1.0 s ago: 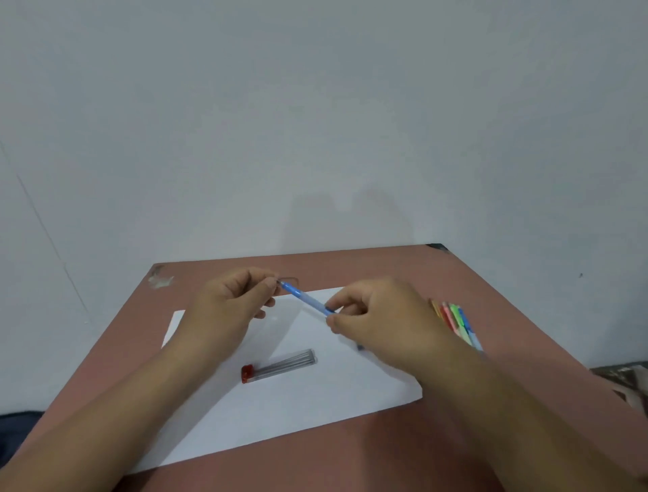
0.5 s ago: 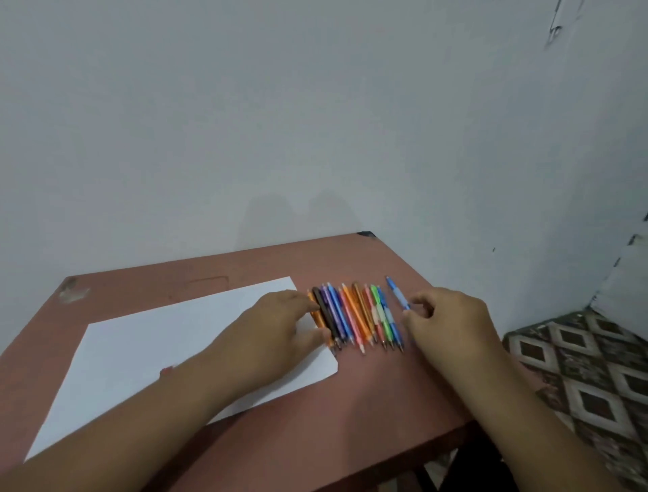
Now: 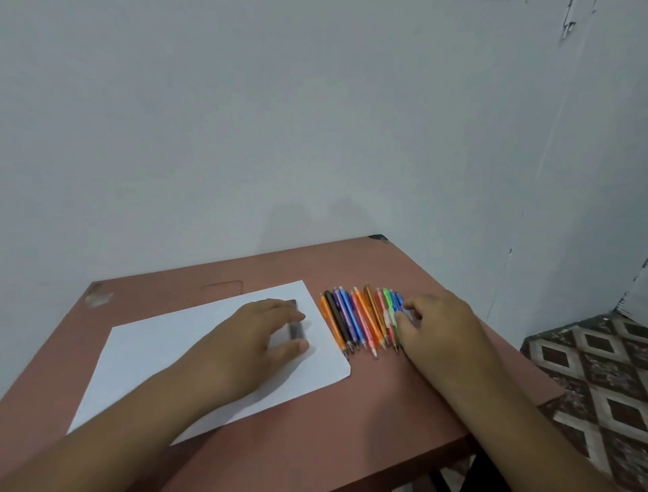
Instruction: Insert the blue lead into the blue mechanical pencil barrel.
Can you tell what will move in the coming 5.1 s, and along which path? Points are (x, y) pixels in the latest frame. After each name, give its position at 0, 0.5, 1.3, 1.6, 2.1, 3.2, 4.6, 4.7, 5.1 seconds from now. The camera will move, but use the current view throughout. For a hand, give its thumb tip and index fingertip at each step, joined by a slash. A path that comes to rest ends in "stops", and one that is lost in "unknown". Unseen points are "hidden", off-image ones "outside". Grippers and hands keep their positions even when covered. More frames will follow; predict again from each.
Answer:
clear lead case with red cap: (196, 367) (205, 368) (279, 332) (276, 333) (275, 334) (266, 334) (132, 351) stops
clear lead case with black cap: (295, 320) (285, 316) (292, 330) (294, 332) (293, 333) (286, 333) (207, 340) stops
bunch of colorful mechanical pencils: (362, 319) (362, 319) (348, 310) (345, 308) (343, 297) (327, 293) (235, 325) (226, 326) (195, 329)
left hand: (311, 336)/(310, 308) (213, 372)/(222, 366) (301, 342)/(303, 311) (295, 340)/(301, 321) (294, 340)/(301, 322) (279, 338)/(286, 316) (199, 347)/(195, 309) (198, 344)/(193, 304) (192, 334)/(199, 302)
right hand: (396, 305)/(398, 307) (275, 326)/(289, 324) (331, 310)/(369, 287) (329, 315)/(359, 290) (339, 304)/(349, 280) (342, 302)/(337, 288) (246, 326)/(245, 315) (230, 325)/(231, 319) (194, 318)/(214, 312)

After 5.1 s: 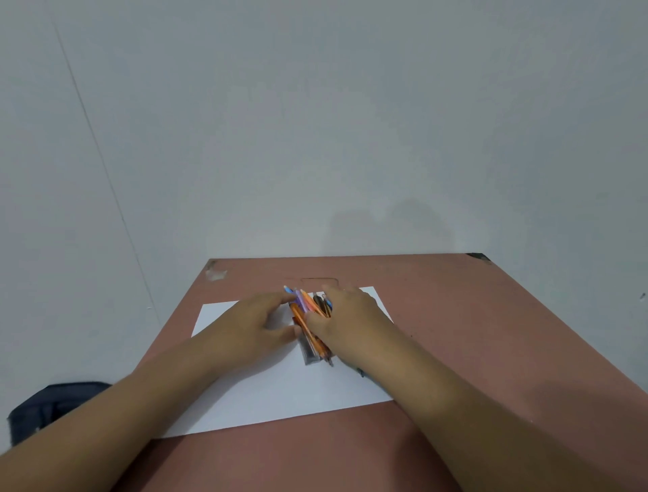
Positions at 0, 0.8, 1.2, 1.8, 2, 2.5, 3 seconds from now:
bunch of colorful mechanical pencils: (323, 321) (335, 308) stops
white sheet of paper: (288, 355) (294, 354) (310, 338) (316, 332) (312, 324) (315, 305) (316, 297)
left hand: (302, 323)/(308, 293) (290, 364)/(279, 305) (309, 335)/(296, 302) (276, 339)/(268, 292) (283, 321)/(276, 280) (287, 302)/(272, 301) (290, 292)/(275, 291)
right hand: (306, 308)/(319, 305) (348, 380)/(343, 316) (340, 360)/(352, 297) (383, 326)/(374, 296) (381, 314)/(372, 288) (377, 296)/(370, 276) (375, 289)/(370, 271)

